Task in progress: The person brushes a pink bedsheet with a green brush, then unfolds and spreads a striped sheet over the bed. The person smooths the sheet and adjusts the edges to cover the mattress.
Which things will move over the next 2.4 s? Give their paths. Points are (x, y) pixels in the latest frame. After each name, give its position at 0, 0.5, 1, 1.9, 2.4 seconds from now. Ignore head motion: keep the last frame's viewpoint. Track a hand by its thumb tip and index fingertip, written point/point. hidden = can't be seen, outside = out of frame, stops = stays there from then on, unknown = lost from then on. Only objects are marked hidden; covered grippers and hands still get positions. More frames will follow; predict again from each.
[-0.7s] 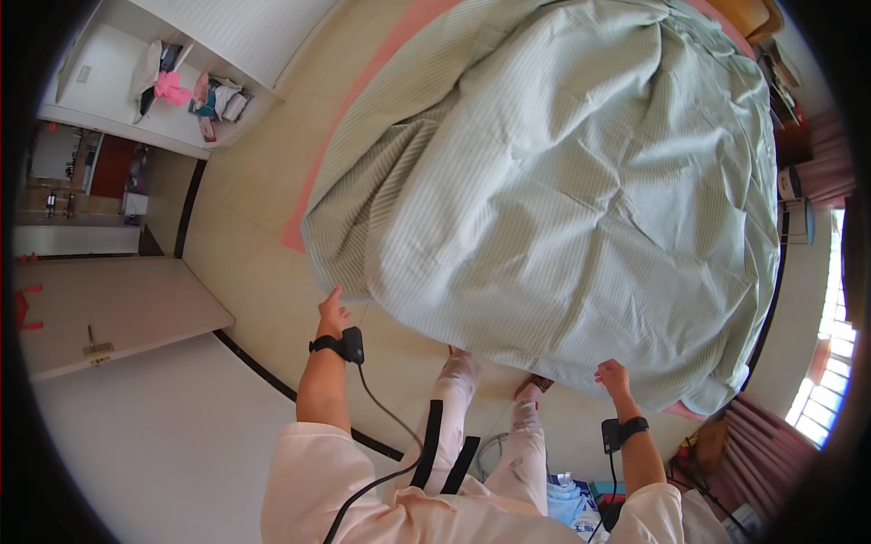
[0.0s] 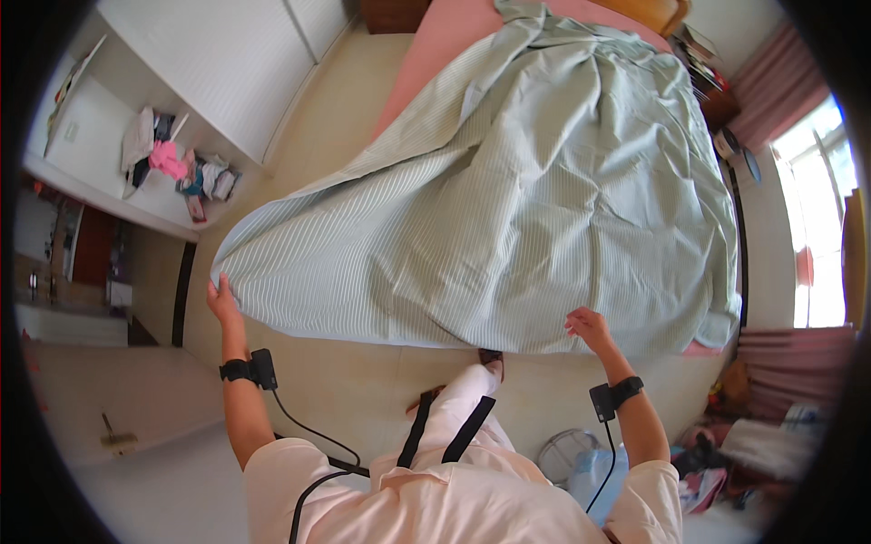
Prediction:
light green striped sheet: (544, 204) (590, 177) stops
left hand: (221, 274)/(220, 271) (281, 294)/(281, 295) (188, 293)/(191, 294) (216, 162)/(217, 165) (285, 47)/(287, 49)
right hand: (569, 323)/(567, 322) (497, 382)/(496, 382) (364, 317)/(364, 321) (398, 127)/(398, 133) (415, 80)/(414, 84)

